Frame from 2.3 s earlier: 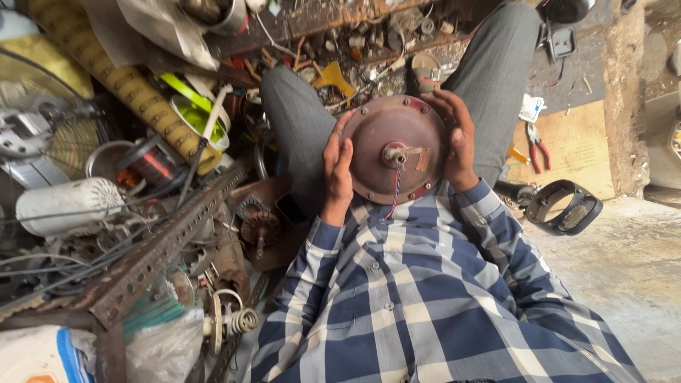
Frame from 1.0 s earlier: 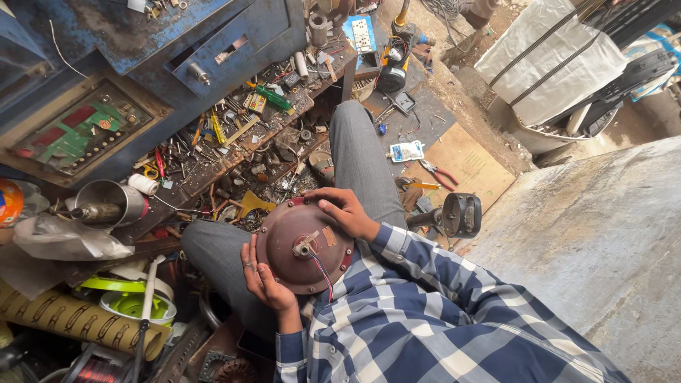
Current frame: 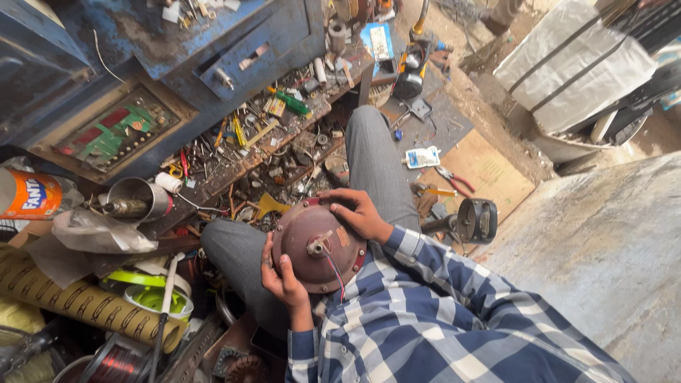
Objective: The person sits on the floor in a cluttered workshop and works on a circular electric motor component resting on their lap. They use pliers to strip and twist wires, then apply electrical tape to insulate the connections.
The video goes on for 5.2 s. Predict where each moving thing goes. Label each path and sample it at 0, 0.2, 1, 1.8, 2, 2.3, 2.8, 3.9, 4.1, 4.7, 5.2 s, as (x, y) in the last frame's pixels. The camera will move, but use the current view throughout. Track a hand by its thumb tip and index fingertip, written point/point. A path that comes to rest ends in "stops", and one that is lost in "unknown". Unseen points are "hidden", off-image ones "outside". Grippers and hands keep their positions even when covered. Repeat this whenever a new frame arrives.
round maroon ceiling fan motor: (318, 246) (319, 245) (322, 247) (318, 251) (327, 253) (334, 306) (298, 242) (322, 245) (323, 245) (325, 241) (323, 236)
left hand: (283, 255)/(271, 239) (284, 256)/(279, 244) (287, 258)/(281, 246) (280, 256)/(260, 245) (295, 326)/(261, 319) (313, 378)/outside (259, 286)/(249, 254) (277, 277)/(277, 246) (271, 280)/(266, 249) (274, 256)/(281, 236) (273, 247)/(278, 231)
right hand: (333, 206)/(322, 196) (332, 206)/(321, 196) (335, 209)/(324, 201) (333, 201)/(326, 186) (418, 190)/(374, 154) (446, 263)/(415, 187) (365, 193)/(323, 170) (354, 201)/(328, 193) (366, 196)/(343, 184) (342, 198)/(330, 200) (338, 197)/(330, 200)

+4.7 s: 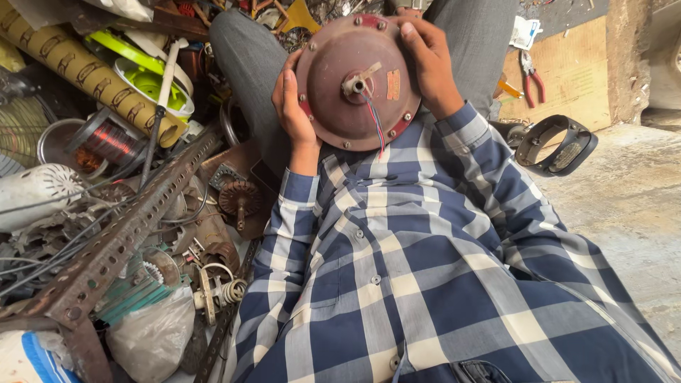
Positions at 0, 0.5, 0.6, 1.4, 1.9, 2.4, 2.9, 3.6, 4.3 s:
round maroon ceiling fan motor: (358, 82) (356, 75) (357, 80) (346, 81) (342, 76) stops
left hand: (285, 73)/(302, 51) (287, 62)/(299, 42) (290, 65)/(299, 46) (282, 63)/(289, 47) (277, 58)/(285, 40) (275, 55)/(285, 37) (278, 57)/(288, 39) (278, 57)/(288, 38) (276, 63)/(284, 44)
right hand: (406, 27)/(386, 24) (400, 25)/(386, 25) (401, 28)/(387, 26) (389, 28)/(375, 30) (386, 21)/(374, 19) stops

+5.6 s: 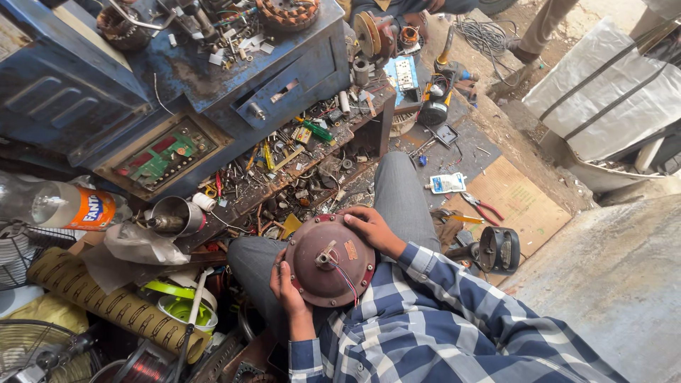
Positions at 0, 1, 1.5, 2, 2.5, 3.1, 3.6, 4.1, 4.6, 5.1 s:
right hand: (346, 218)/(339, 217) (348, 218)/(340, 216) (350, 217)/(343, 217) (351, 218)/(342, 217) (350, 218)/(342, 216) (351, 217)/(343, 216) (349, 216)/(349, 216) (350, 216)/(353, 217) (350, 217)/(353, 218) (351, 218)/(349, 213)

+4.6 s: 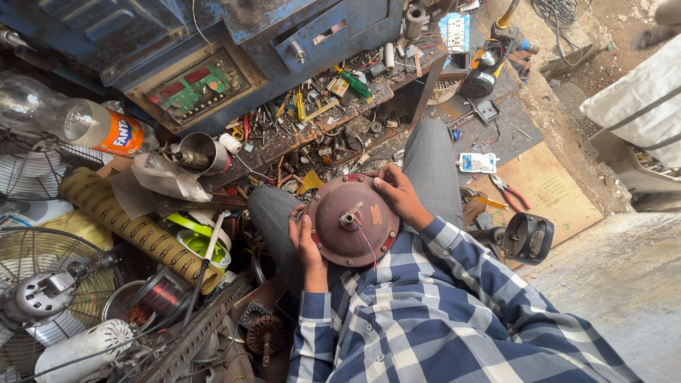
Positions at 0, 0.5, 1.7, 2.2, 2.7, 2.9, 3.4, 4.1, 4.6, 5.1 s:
right hand: (376, 180)/(379, 182) (377, 181)/(375, 176) (379, 183)/(382, 179) (375, 181)/(376, 175) (376, 182)/(381, 175) (376, 184)/(374, 171) (368, 181)/(363, 169) (373, 182)/(375, 172) (373, 180)/(378, 180) (376, 180)/(381, 179)

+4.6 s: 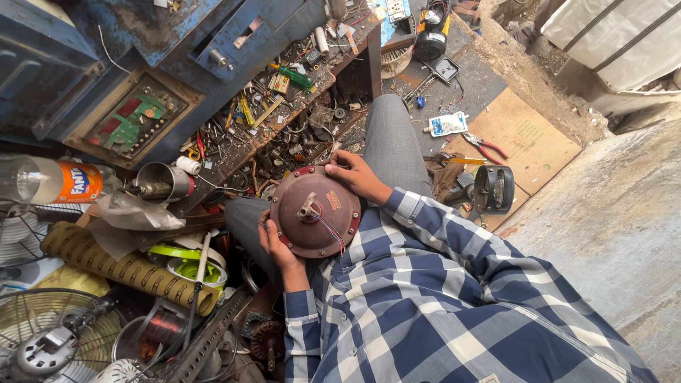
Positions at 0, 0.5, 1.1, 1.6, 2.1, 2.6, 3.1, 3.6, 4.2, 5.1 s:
left hand: (267, 221)/(271, 210) (268, 222)/(261, 212) (313, 208)/(283, 191) (303, 229)/(281, 218) (333, 260)/(333, 240) (288, 245)/(278, 234) (289, 244)/(280, 233) (291, 242)/(281, 231) (306, 231)/(291, 217) (293, 192)/(301, 181)

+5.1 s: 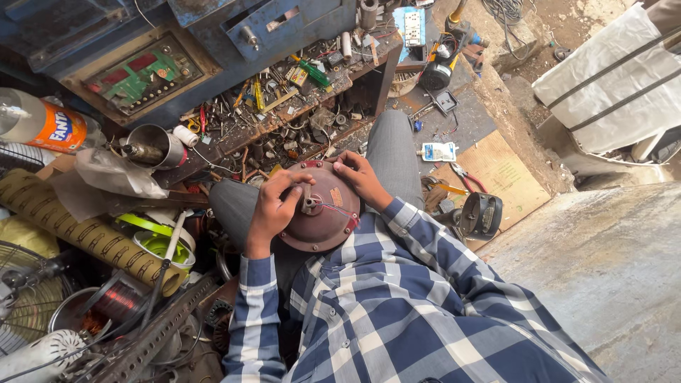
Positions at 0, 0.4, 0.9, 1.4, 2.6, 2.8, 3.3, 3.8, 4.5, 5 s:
left hand: (298, 188)/(308, 178) (303, 254)/(304, 252) (265, 277)/(277, 256) (260, 267)/(266, 251) (275, 249)/(275, 243) (273, 249)/(274, 243) (275, 250)/(273, 243) (281, 249)/(277, 242) (313, 238)/(302, 221) (313, 238)/(303, 224)
right hand: (336, 165)/(339, 170) (344, 173)/(346, 175) (340, 176)/(344, 178) (339, 174)/(343, 178) (341, 176)/(343, 179) (341, 175)/(345, 178) (341, 176)/(344, 180) (339, 179)/(342, 180) (335, 179)/(337, 182) (333, 177)/(338, 183)

